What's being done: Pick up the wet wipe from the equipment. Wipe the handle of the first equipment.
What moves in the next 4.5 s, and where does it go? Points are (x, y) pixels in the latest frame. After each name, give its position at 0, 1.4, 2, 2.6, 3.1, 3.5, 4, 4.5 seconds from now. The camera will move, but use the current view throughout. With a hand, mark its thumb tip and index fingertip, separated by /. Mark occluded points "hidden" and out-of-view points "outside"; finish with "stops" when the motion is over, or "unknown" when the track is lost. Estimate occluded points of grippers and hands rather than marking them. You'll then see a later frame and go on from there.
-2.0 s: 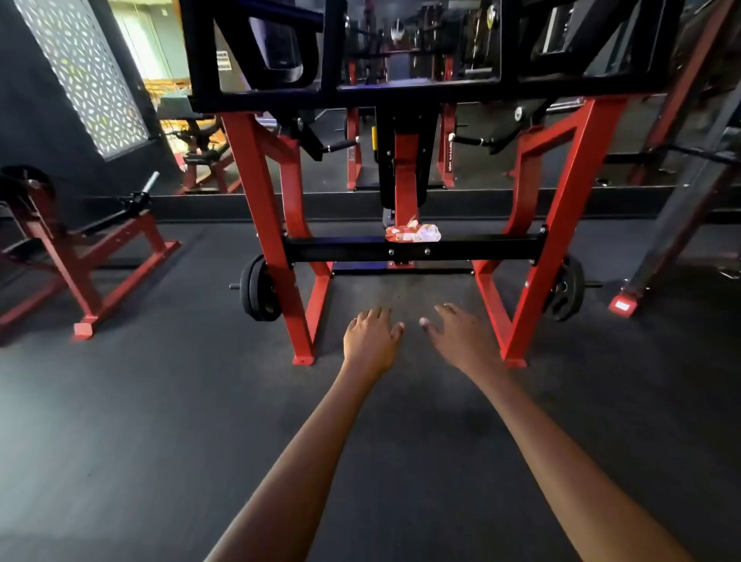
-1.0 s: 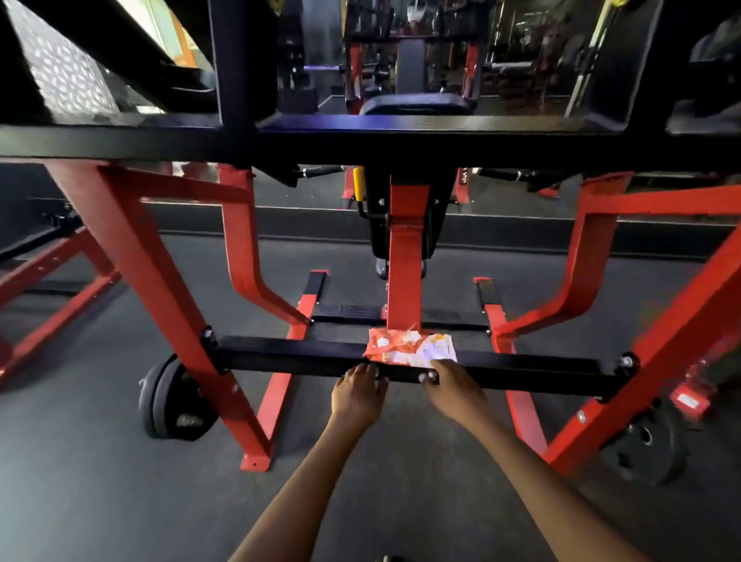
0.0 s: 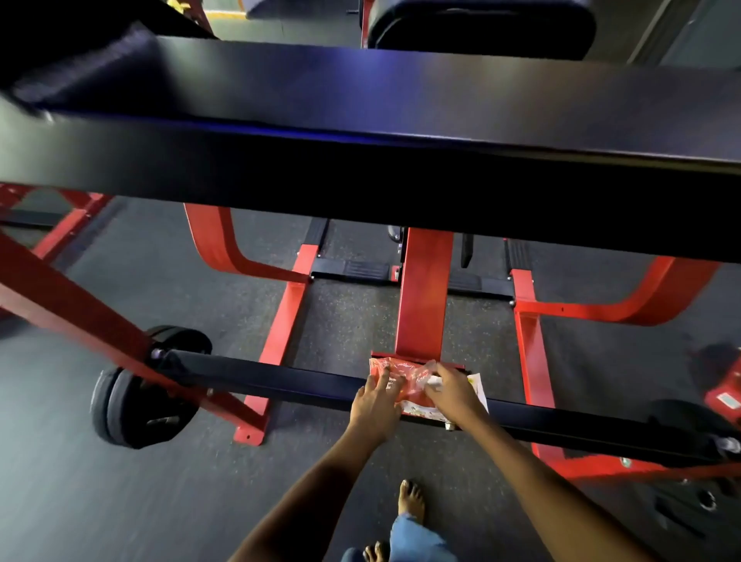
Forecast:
white wet wipe: (432, 381) hidden (265, 554) outside outside outside outside outside
left hand: (399, 399)/(401, 373) (389, 395)/(381, 359) outside outside outside outside outside outside
right hand: (425, 385)/(426, 376) (457, 371)/(458, 392) outside outside outside outside outside outside

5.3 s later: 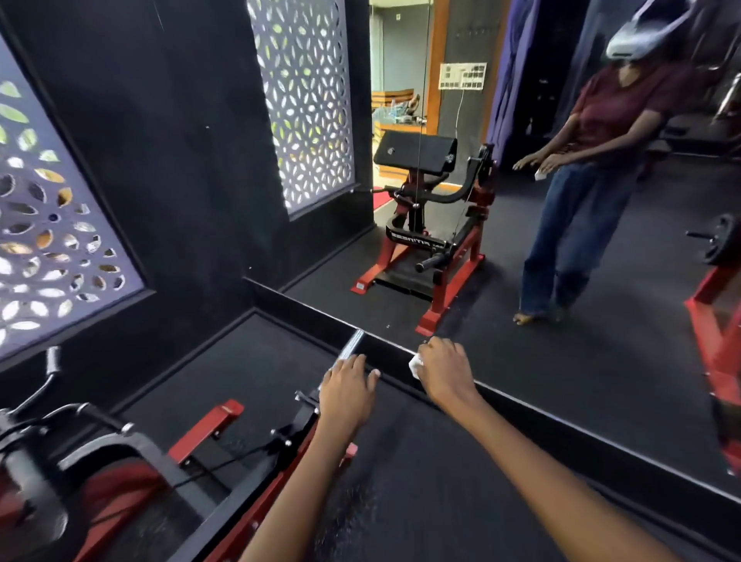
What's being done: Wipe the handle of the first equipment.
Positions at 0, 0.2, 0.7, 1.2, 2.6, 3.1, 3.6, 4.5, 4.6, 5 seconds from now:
white wet wipe: (416, 366) (399, 312) (352, 242) (281, 228) (164, 276) (107, 327) (89, 390) (96, 397) stops
left hand: (375, 369)/(363, 357) (369, 314)/(361, 307) (336, 254)/(324, 254) (269, 241)/(257, 245) (175, 282)/(162, 295) (117, 338)/(100, 352) (70, 424)/(43, 437) (51, 464)/(17, 473) stops
right hand: (423, 361)/(422, 361) (403, 305)/(404, 306) (354, 236)/(353, 238) (293, 235)/(291, 229) (160, 270)/(156, 275) (102, 321)/(103, 326) (92, 383)/(88, 392) (106, 418)/(104, 430) (115, 425)/(119, 433) (107, 394)/(91, 401)

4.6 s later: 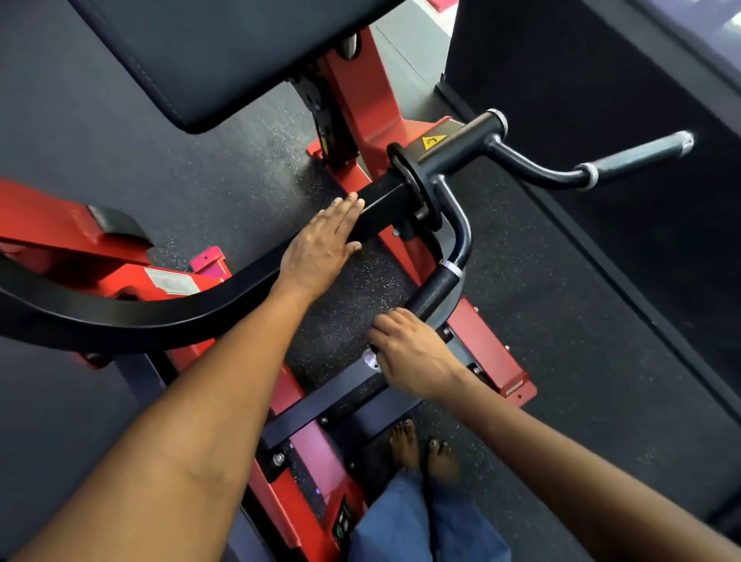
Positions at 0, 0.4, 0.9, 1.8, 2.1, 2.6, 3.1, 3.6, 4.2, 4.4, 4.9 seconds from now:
white wet wipe: (469, 293) (473, 291) (435, 293) hidden hidden (455, 301) (454, 302) (386, 355) (560, 253) (632, 202) (592, 160)
left hand: (356, 243)/(353, 201) (354, 245)/(352, 200) (355, 244)/(353, 200) (355, 244)/(353, 199) (356, 244)/(352, 200) (355, 245)/(353, 201) (356, 244)/(352, 201) (357, 243)/(353, 201) (416, 179)/(401, 150) (517, 149)/(489, 127) (574, 167)/(549, 165)
right hand: (377, 347)/(374, 345) (485, 302)/(478, 274) (447, 299)/(431, 282) (428, 284)/(428, 287) (355, 348)/(372, 352) (460, 306)/(446, 286) (451, 300)/(442, 279) (397, 360)/(379, 343) (571, 269)/(565, 248) (642, 203)/(634, 188) (595, 198)/(585, 165)

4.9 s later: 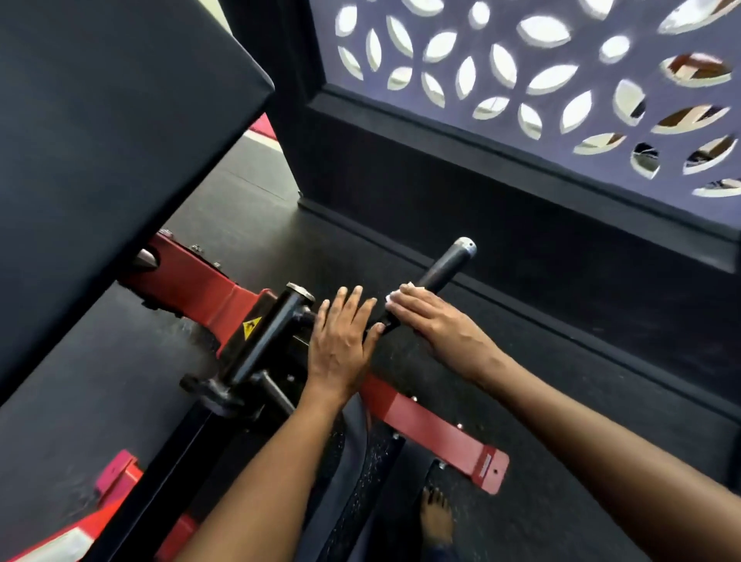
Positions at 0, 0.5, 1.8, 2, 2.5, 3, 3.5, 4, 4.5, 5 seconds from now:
white wet wipe: (397, 295) (415, 276) (431, 262) (434, 260) (435, 299) (402, 319) (416, 281) (452, 241) (467, 259) (466, 238)
left hand: (379, 316)/(369, 305) (376, 313)/(368, 304) (343, 309)/(307, 283) (342, 309)/(308, 283) stops
right hand: (417, 327)/(392, 303) (439, 299)/(413, 279) (442, 265)/(428, 257) (439, 286)/(426, 259) (437, 299)/(423, 292) (413, 329)/(399, 310) (443, 303)/(422, 272) (457, 239)/(448, 246) (468, 255)/(458, 250) (458, 232)/(456, 236)

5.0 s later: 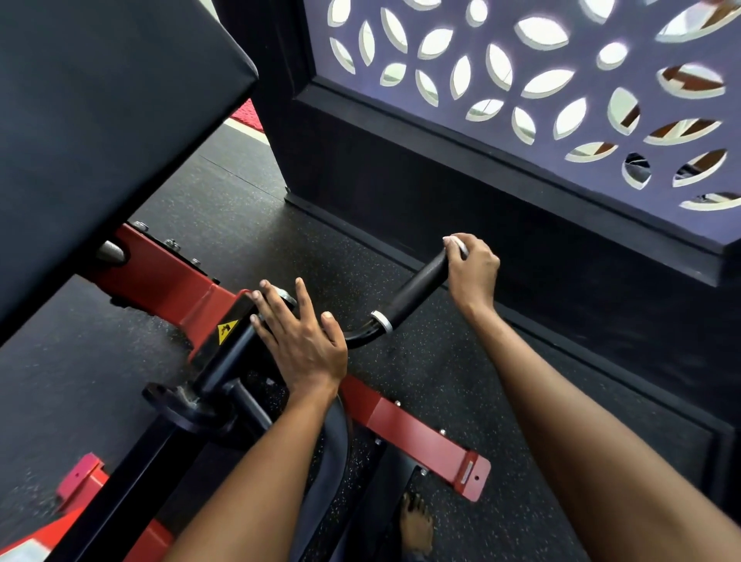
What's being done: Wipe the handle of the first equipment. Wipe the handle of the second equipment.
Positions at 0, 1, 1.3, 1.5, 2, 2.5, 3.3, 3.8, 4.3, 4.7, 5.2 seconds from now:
white wet wipe: (456, 243) (399, 315) (379, 341) (362, 314) (359, 346) (365, 335) (387, 296) hidden hidden hidden hidden
left hand: (321, 313)/(293, 281) (299, 313)/(268, 289) (300, 313)/(267, 287) (299, 315)/(268, 288) (300, 314)/(266, 285) (301, 314)/(267, 286) (227, 350)/(192, 293) unknown
right hand: (449, 237)/(446, 240) (354, 334)/(347, 328) (403, 366)/(388, 331) (372, 342)/(357, 316) (371, 350)/(359, 328) (437, 284)/(417, 264) (418, 305)/(405, 301) unknown

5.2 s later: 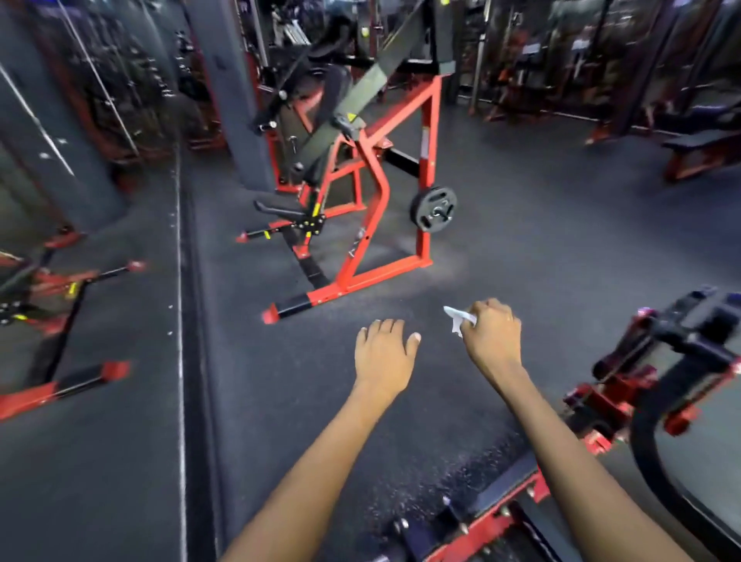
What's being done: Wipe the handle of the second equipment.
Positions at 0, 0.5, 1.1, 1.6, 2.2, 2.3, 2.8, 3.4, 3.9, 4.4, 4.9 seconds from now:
white wet wipe: (459, 319) (355, 308) (319, 291) (292, 260) (249, 200) (248, 192) (238, 175) (215, 153) (214, 133) (222, 122) (237, 121)
left hand: (416, 329)/(399, 325) (308, 319)/(299, 311) (275, 288)/(273, 280) (262, 256)/(262, 250) (230, 201)/(228, 197) (229, 195)/(226, 192) (212, 175)/(207, 174) (195, 152)/(193, 151) (200, 131)/(199, 132) (207, 118)/(213, 124) (232, 119)/(236, 119)
right hand: (469, 321)/(473, 327) (361, 311)/(366, 311) (325, 291)/(332, 288) (296, 258)/(305, 256) (254, 198)/(259, 197) (252, 191)/(258, 190) (242, 174)/(245, 173) (217, 151)/(221, 152) (217, 131)/(220, 133) (223, 122)/(225, 123) (239, 122)/(237, 120)

